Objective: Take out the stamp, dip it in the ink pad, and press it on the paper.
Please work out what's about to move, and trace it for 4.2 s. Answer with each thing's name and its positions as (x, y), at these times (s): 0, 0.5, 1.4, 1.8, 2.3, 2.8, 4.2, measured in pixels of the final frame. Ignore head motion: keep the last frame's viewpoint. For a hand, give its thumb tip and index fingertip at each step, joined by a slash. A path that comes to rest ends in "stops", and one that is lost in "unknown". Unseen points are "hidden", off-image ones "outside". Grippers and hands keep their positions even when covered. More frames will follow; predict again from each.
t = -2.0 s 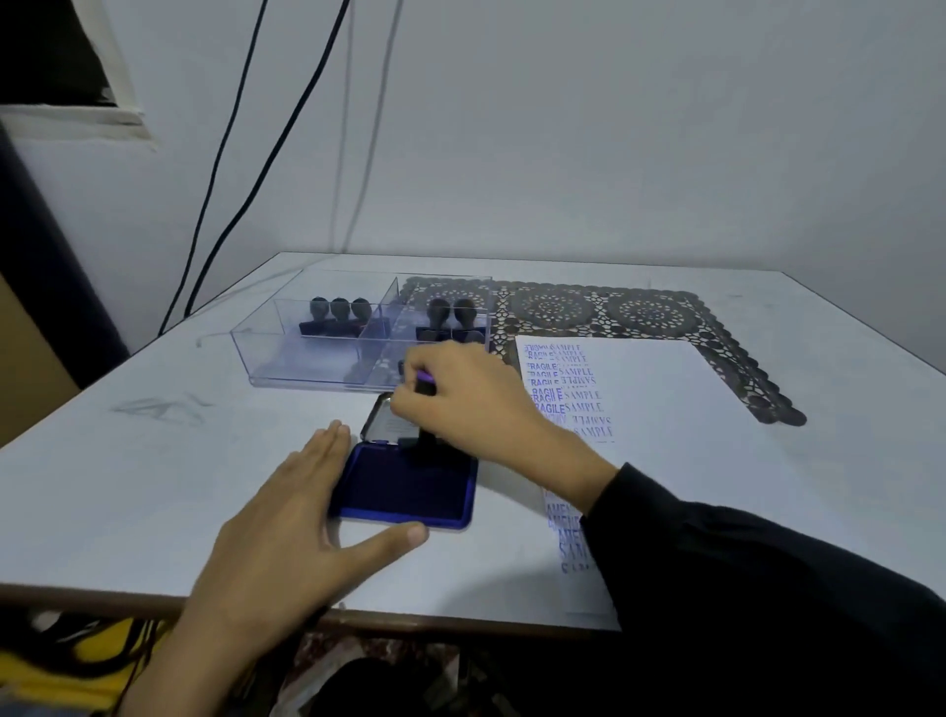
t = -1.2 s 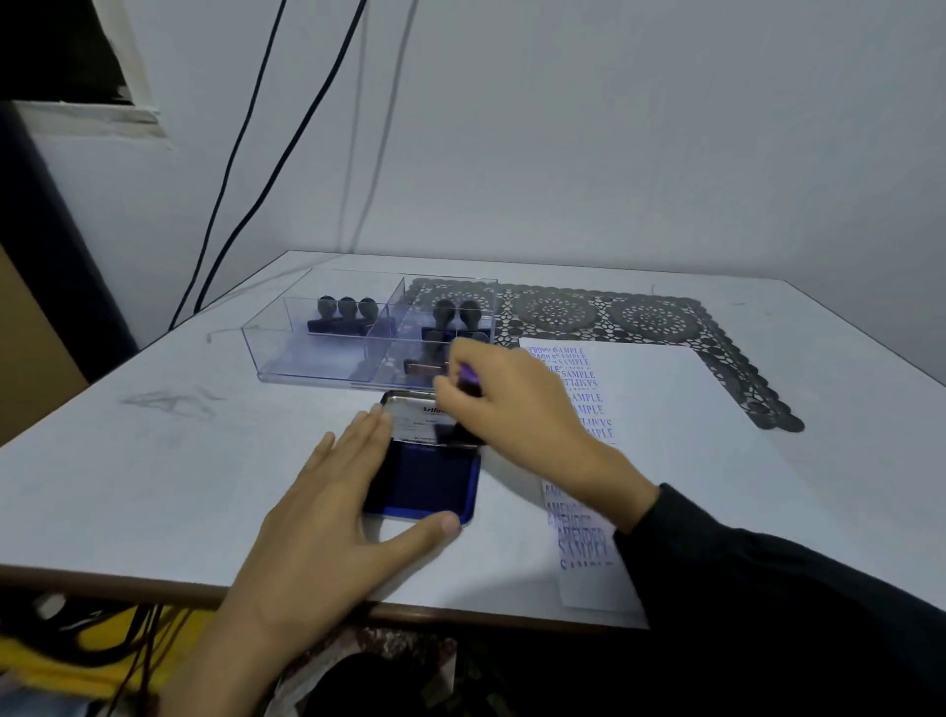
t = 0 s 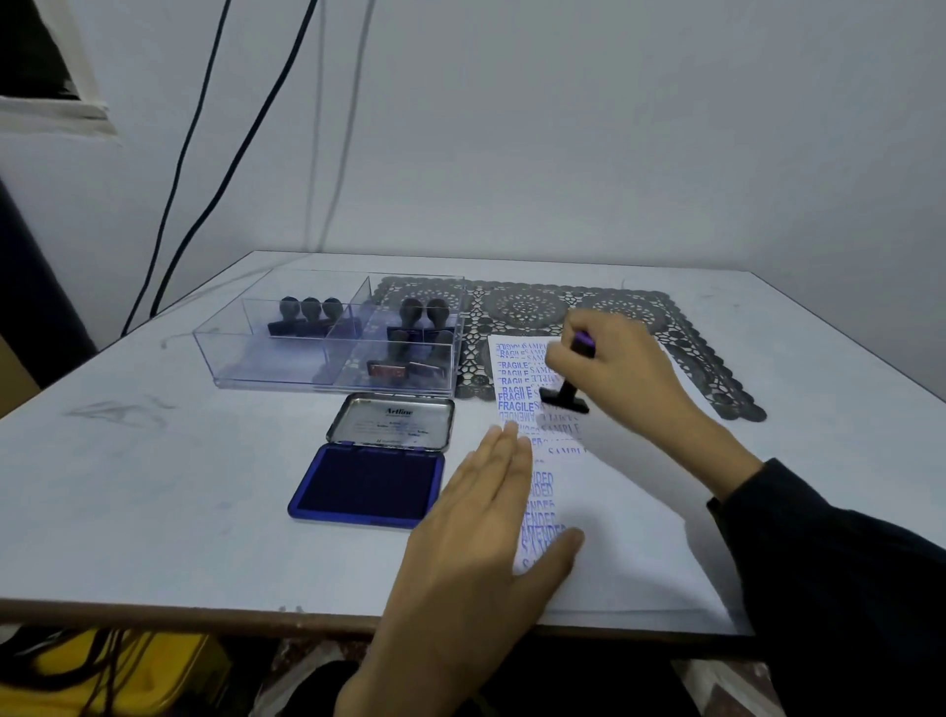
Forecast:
black rubber stamp with purple cap: (572, 375) (463, 369) (351, 431) (350, 451) (564, 408) (569, 432) (514, 288)
left hand: (577, 524)/(529, 452) (381, 518)/(319, 395) (396, 526)/(348, 419) (402, 523)/(351, 438) (551, 555)/(481, 420) (586, 524)/(524, 486) (369, 470)/(314, 352)
right hand: (550, 348)/(572, 362) (437, 342)/(461, 357) (341, 401)/(355, 404) (340, 414)/(355, 419) (540, 386)/(569, 389) (545, 408)/(571, 413) (477, 264)/(509, 280)

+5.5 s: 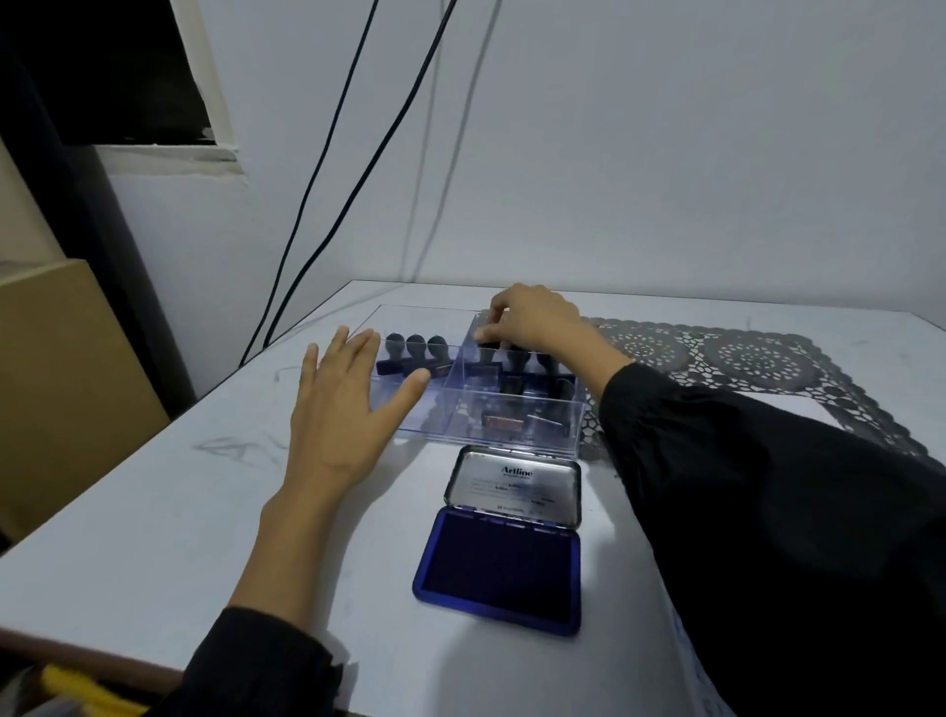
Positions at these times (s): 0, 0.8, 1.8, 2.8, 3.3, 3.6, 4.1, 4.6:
black rubber stamp with blue cap: (438, 355) (437, 353) (436, 321) (505, 514) (501, 527) (562, 514) (682, 488) (788, 562)
left hand: (419, 373)/(377, 328) (419, 374)/(378, 331) (418, 371)/(392, 344) (454, 549)/(419, 427) (508, 632)/(440, 453) (505, 644)/(441, 455) outside/(575, 470) outside/(673, 619)
right hand: (472, 335)/(491, 329) (439, 330)/(440, 318) (431, 314)/(445, 291) (484, 510)/(485, 496) (453, 483)/(482, 506) (454, 496)/(484, 515) (645, 434)/(656, 458) (756, 513)/(782, 538)

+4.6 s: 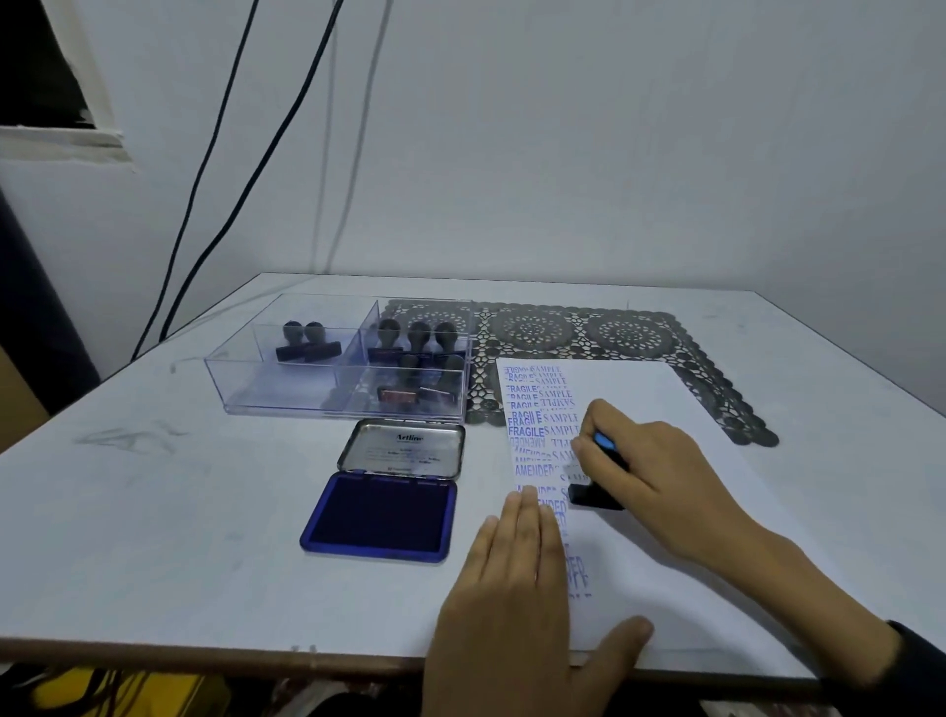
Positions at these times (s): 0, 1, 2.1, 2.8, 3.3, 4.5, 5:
black rubber stamp with blue cap: (599, 476) (547, 374) hidden (583, 466) (593, 493) (382, 460) (369, 483)
left hand: (626, 591)/(539, 547) (430, 539)/(351, 406) (384, 552)/(316, 431) (603, 584)/(525, 469) (608, 581)/(532, 521) (395, 550)/(311, 418) (393, 558)/(326, 427)
right hand: (579, 442)/(601, 461) (521, 331)/(537, 356) (342, 466)/(374, 471) (539, 426)/(577, 444) (553, 454)/(587, 464) (334, 429)/(370, 437) (332, 449)/(358, 453)

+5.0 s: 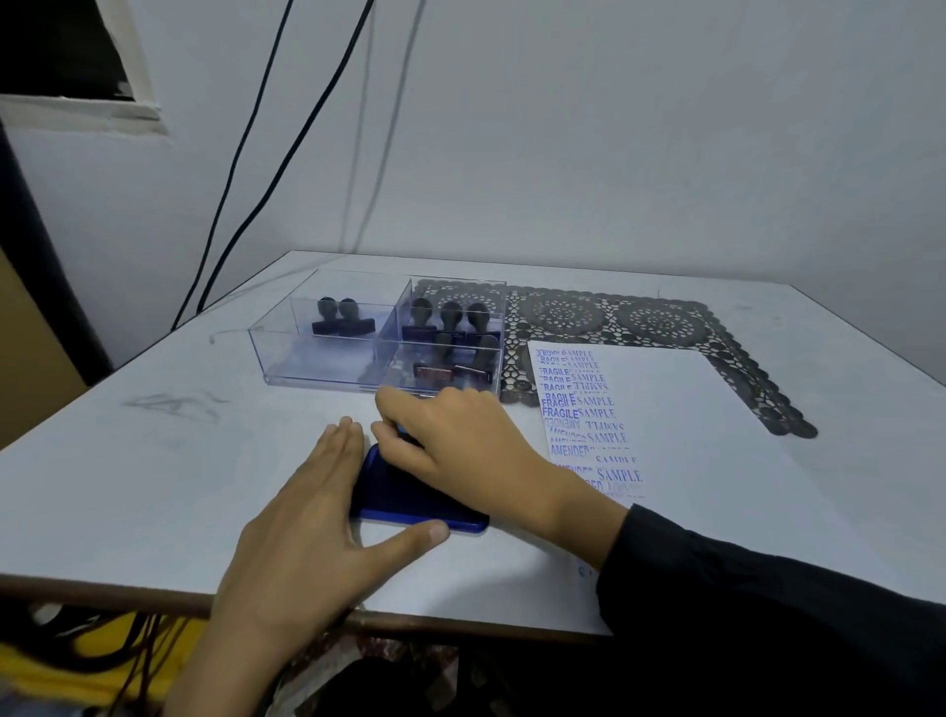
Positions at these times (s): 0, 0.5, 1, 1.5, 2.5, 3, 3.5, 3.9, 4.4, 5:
black rubber stamp with blue cap: (411, 454) (537, 431) (642, 479) (636, 483) (423, 438) (425, 466) (598, 437) (646, 486) (632, 493) (628, 384)
left hand: (441, 524)/(369, 398) (514, 560)/(442, 394) (637, 565)/(579, 519) (639, 567)/(585, 533) (441, 523)/(367, 400) (449, 519)/(378, 403) (555, 579)/(483, 406) (650, 575)/(573, 500) (650, 580)/(573, 508) (490, 542)/(423, 400)
right hand: (375, 419)/(400, 424) (500, 386)/(536, 413) (606, 440)/(647, 461) (602, 451)/(640, 464) (387, 414)/(416, 426) (393, 439)/(417, 446) (561, 415)/(597, 427) (610, 436)/(654, 468) (601, 448)/(640, 468) (604, 318)/(633, 368)

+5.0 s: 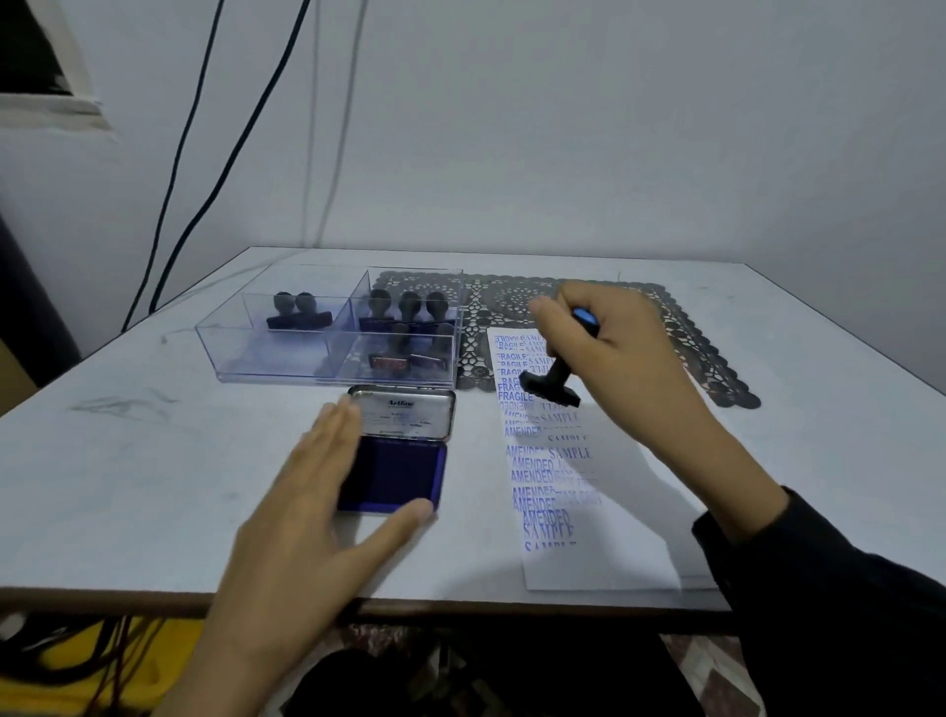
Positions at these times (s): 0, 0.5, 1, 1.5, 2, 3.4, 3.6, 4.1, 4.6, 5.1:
black rubber stamp with blue cap: (563, 362) (375, 430) (384, 429) (394, 429) (598, 473) (430, 398) (374, 424) (428, 422) (495, 420) (610, 501)
left hand: (428, 521)/(366, 387) (404, 507)/(332, 406) (397, 512)/(354, 422) (408, 508)/(328, 401) (593, 555)/(536, 454) (391, 517)/(321, 399) (405, 505)/(325, 401) (402, 508)/(338, 414) (503, 546)/(435, 392) (565, 541)/(511, 467)
right hand: (538, 298)/(568, 346) (346, 375)/(367, 403) (343, 395)/(357, 411) (364, 379)/(385, 403) (551, 421)/(603, 449) (399, 342)/(437, 383) (345, 377)/(369, 401) (356, 421)/(373, 426) (448, 365)/(492, 395) (573, 455)/(615, 476)

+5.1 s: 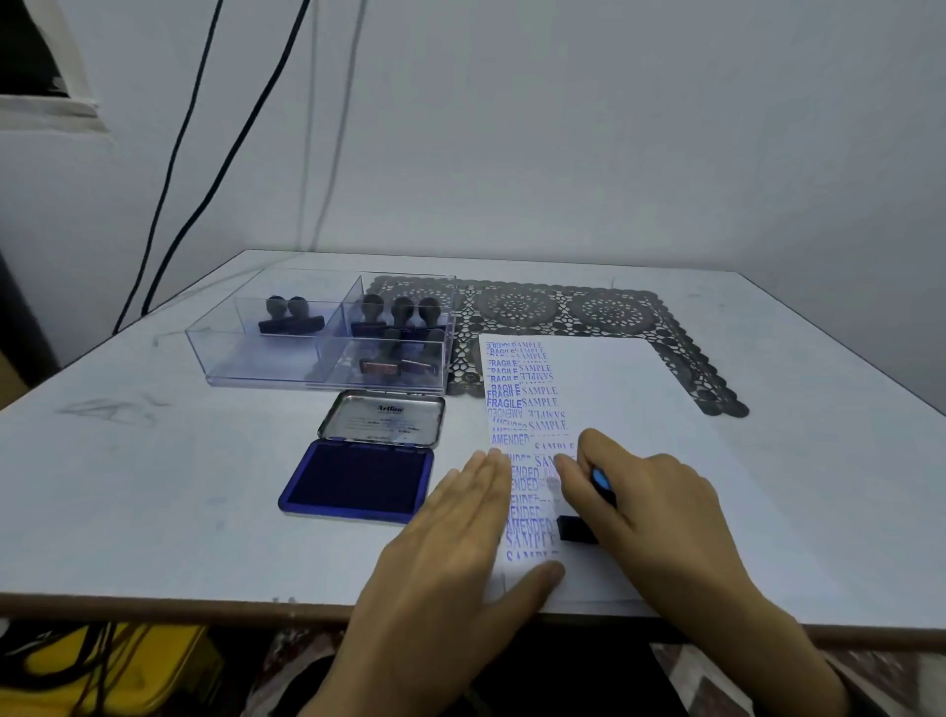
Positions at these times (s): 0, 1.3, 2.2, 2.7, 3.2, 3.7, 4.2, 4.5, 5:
black rubber stamp with blue cap: (594, 510) (421, 419) (459, 421) (480, 421) (600, 523) (588, 539) (639, 449) (623, 425) (523, 345)
left hand: (550, 550)/(499, 474) (386, 516)/(308, 392) (375, 524)/(337, 422) (450, 559)/(385, 404) (576, 573)/(531, 483) (578, 576)/(533, 480) (580, 604)/(537, 453) (576, 597)/(537, 456) (406, 520)/(378, 400)
right hand: (558, 463)/(600, 485) (392, 361)/(427, 400) (337, 455)/(352, 448) (444, 362)/(485, 398) (560, 458)/(617, 492) (561, 501)/(602, 508) (607, 401)/(644, 429) (596, 370)/(626, 401) (476, 298)/(524, 332)

